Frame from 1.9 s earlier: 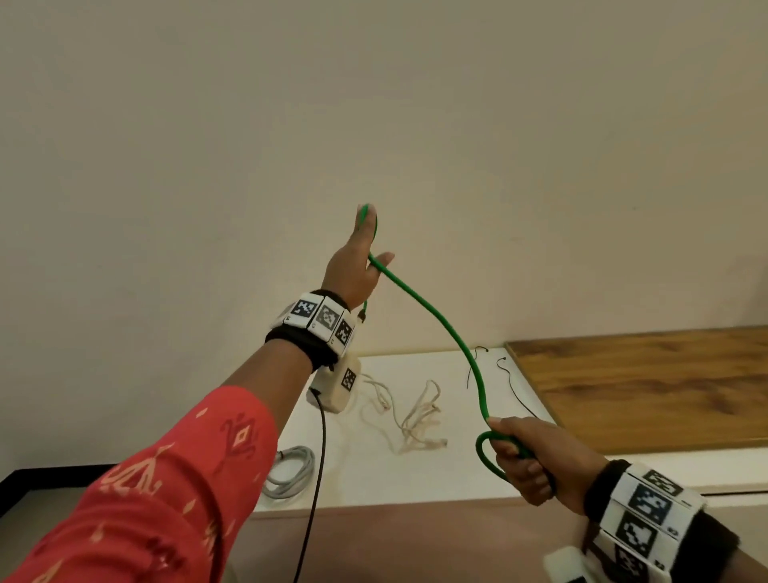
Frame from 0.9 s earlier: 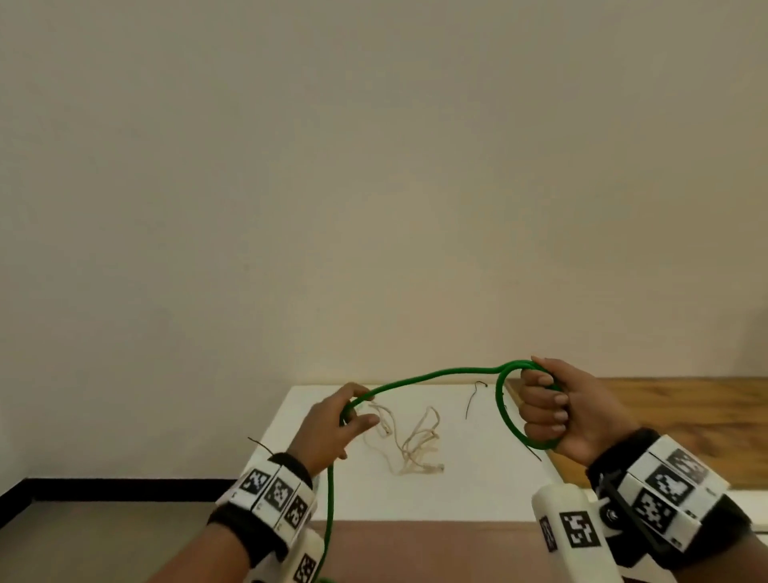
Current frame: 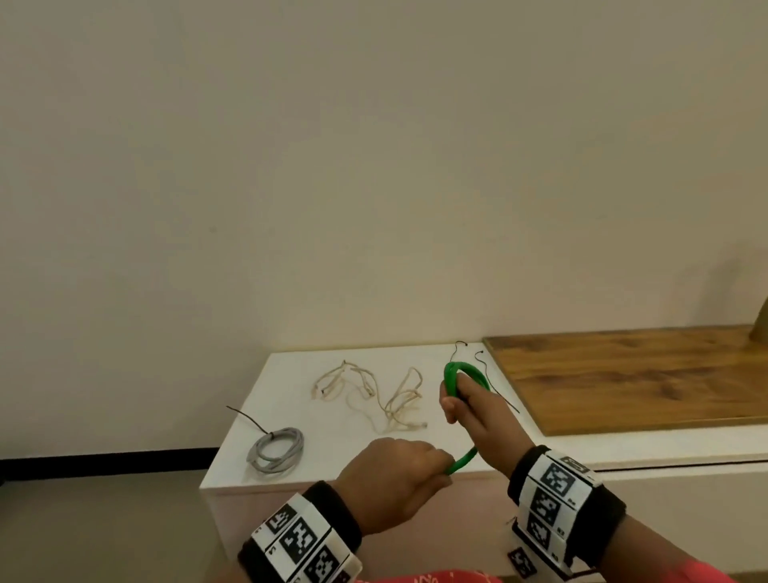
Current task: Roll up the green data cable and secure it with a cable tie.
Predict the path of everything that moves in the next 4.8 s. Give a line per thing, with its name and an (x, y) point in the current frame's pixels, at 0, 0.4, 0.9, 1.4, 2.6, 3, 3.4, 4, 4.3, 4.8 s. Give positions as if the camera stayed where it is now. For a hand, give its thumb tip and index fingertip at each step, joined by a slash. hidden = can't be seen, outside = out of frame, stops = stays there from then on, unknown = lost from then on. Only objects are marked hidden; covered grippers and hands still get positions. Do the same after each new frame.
green data cable: (466, 379) (424, 435) (461, 386) (474, 394) (439, 449) (465, 431) (444, 446) (466, 406) (464, 429) (454, 481)
left hand: (449, 481)/(441, 475) (418, 424)/(391, 425) (392, 423)/(405, 438) (455, 463)/(455, 464) (415, 416)/(404, 428) (421, 405)/(431, 417) (411, 439)/(420, 446) (440, 492)/(443, 453) (459, 490)/(461, 481) (450, 465)/(426, 452)
right hand: (441, 396)/(446, 410) (417, 415)/(418, 458) (481, 352)/(481, 376) (478, 350)/(466, 369) (426, 423)/(455, 463) (453, 385)/(474, 428) (427, 413)/(459, 450) (477, 357)/(471, 385) (446, 381)/(444, 411) (411, 426)/(432, 481)

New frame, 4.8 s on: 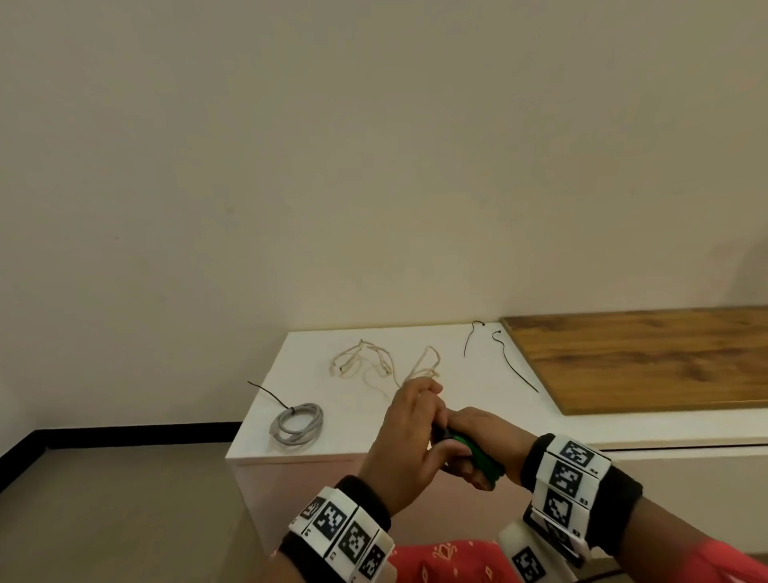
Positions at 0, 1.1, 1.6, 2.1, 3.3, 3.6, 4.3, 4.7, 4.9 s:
green data cable: (475, 454) (440, 437) (441, 439) (438, 435) (425, 381) (422, 386) (412, 396) (433, 390) (434, 392)
black cable tie: (511, 363) (511, 363) (511, 363) (511, 363) (493, 334) (495, 341) (436, 396) (471, 444) (466, 447)
left hand: (471, 438)/(447, 426) (418, 411)/(422, 406) (419, 408)/(429, 406) (418, 406)/(428, 408) (411, 377)/(412, 371) (409, 381)/(410, 375) (402, 384)/(401, 378) (429, 387)/(421, 374) (428, 386)/(426, 367)
right hand: (431, 401)/(453, 454) (432, 419)/(424, 389) (440, 412)/(422, 390) (437, 412)/(419, 390) (501, 350)/(499, 344) (505, 348)/(503, 349) (444, 398)/(438, 409) (443, 402)/(435, 409) (440, 397)/(430, 402)

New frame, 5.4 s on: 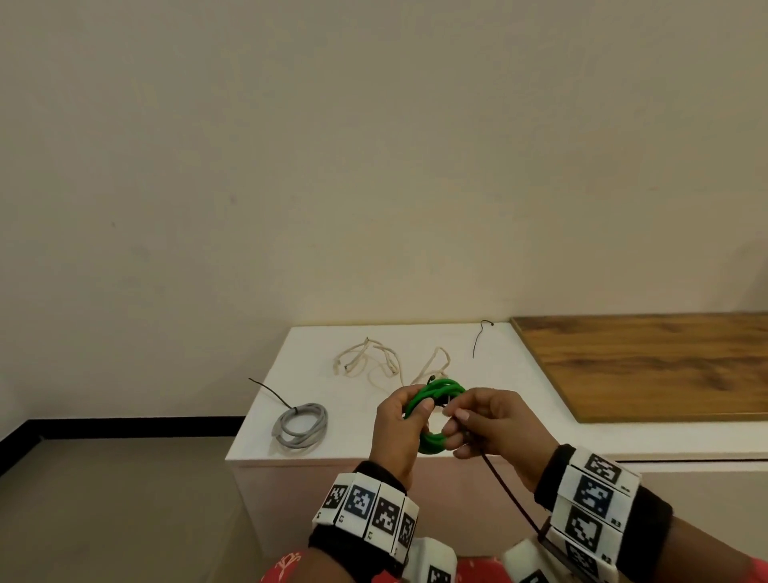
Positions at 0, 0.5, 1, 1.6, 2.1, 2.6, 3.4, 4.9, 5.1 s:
green data cable: (434, 414) (446, 424) (460, 427) stops
black cable tie: (486, 459) (464, 397) (481, 446) (484, 455) (482, 454) (480, 455) (482, 452) (474, 455) (477, 457)
left hand: (428, 400)/(436, 387) (436, 411)/(443, 386) (447, 412)/(454, 388) (450, 414)/(459, 386) (448, 411)/(457, 386) (449, 411)/(458, 387) (453, 406)/(465, 384) (442, 404)/(453, 385) (446, 407)/(457, 386)
right hand: (456, 414)/(442, 412) (462, 417)/(455, 423) (478, 421)/(481, 441) (479, 420)/(480, 441) (476, 419)/(477, 441) (475, 418)/(476, 440) (475, 416)/(476, 439) (472, 423)/(473, 446) (472, 424)/(474, 446)

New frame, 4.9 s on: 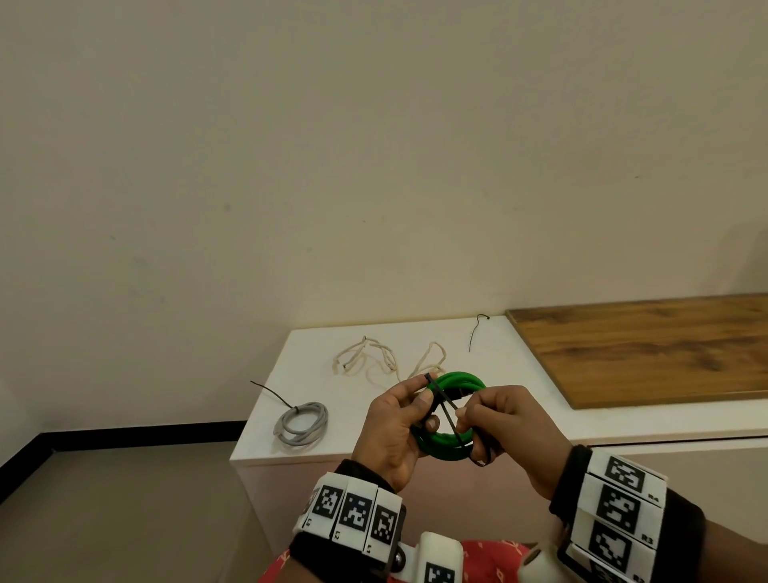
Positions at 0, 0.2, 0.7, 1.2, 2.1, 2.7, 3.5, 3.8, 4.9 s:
green data cable: (449, 416) (451, 418) (450, 421) (454, 423) (455, 425) (456, 441) (491, 472) (488, 461) (466, 466)
black cable tie: (458, 438) (461, 440) (464, 443) (468, 450) (467, 452) (464, 446) (495, 475) (489, 462) (452, 348)
left hand: (431, 394)/(441, 374) (435, 396)/(445, 376) (436, 401)/(446, 381) (443, 404)/(451, 379) (443, 403)/(451, 380) (460, 422)/(476, 400) (482, 447)/(496, 425) (477, 439)/(491, 415) (452, 432)/(462, 419)
right hand: (459, 409)/(460, 430) (459, 411)/(460, 430) (460, 407)/(453, 418) (463, 404)/(462, 423) (464, 407)/(460, 423) (459, 393)/(459, 416) (481, 364)/(480, 376) (466, 393)/(474, 405) (451, 396)/(464, 412)

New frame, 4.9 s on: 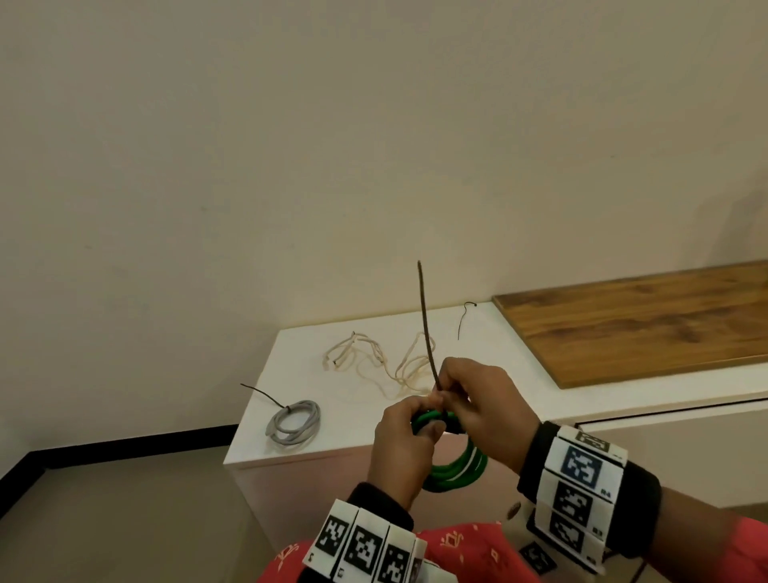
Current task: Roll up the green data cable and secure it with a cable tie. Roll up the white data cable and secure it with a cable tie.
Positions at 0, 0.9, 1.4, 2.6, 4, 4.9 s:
green data cable: (450, 452) (353, 414) stops
black cable tie: (427, 337) (322, 375) (327, 372) (332, 381) stops
white data cable: (382, 361) (382, 361) (382, 361) (464, 365) (440, 421) (472, 373)
left hand: (439, 420)/(448, 406) (334, 399)/(341, 402) (340, 404)/(340, 394) (442, 393)/(430, 385) (459, 341)/(458, 370) (468, 396)/(485, 417)
right hand: (435, 385)/(447, 399) (384, 424)/(382, 410) (413, 382)/(406, 377) (473, 301)/(484, 320) (455, 333)/(441, 364) (485, 292)/(467, 284)

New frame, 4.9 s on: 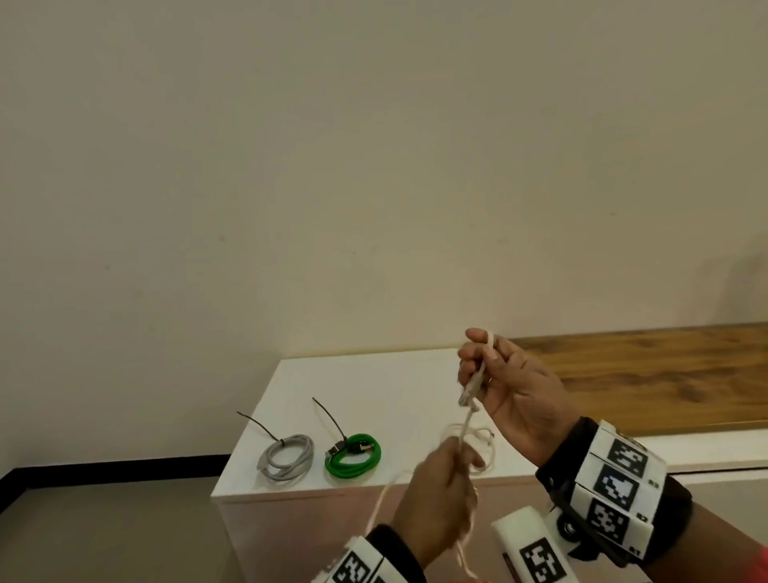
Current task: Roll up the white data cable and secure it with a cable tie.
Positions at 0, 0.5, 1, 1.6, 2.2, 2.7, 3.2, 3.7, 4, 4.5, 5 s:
white data cable: (468, 421) (448, 474) (443, 397) (463, 428) (451, 400) (479, 409) (459, 409) (469, 398) (450, 434) (457, 459) (475, 441)
left hand: (464, 444)/(480, 466) (459, 451)/(440, 456) (416, 434)/(433, 449) (469, 488)/(457, 486) (419, 417)/(436, 432) (472, 494)/(478, 490) (400, 427)/(404, 446) (458, 492)/(475, 477) (447, 493)/(453, 509) (430, 468)/(413, 475) (373, 454)/(378, 474)
right hand: (483, 342)/(466, 332) (438, 421)/(442, 443) (481, 351)/(479, 362) (454, 411)/(452, 433) (474, 351)/(466, 373) (462, 388)/(457, 401) (462, 367)/(475, 403) (461, 373)/(446, 381) (433, 455)/(444, 461) (447, 438)/(477, 465) (466, 401)/(492, 425)

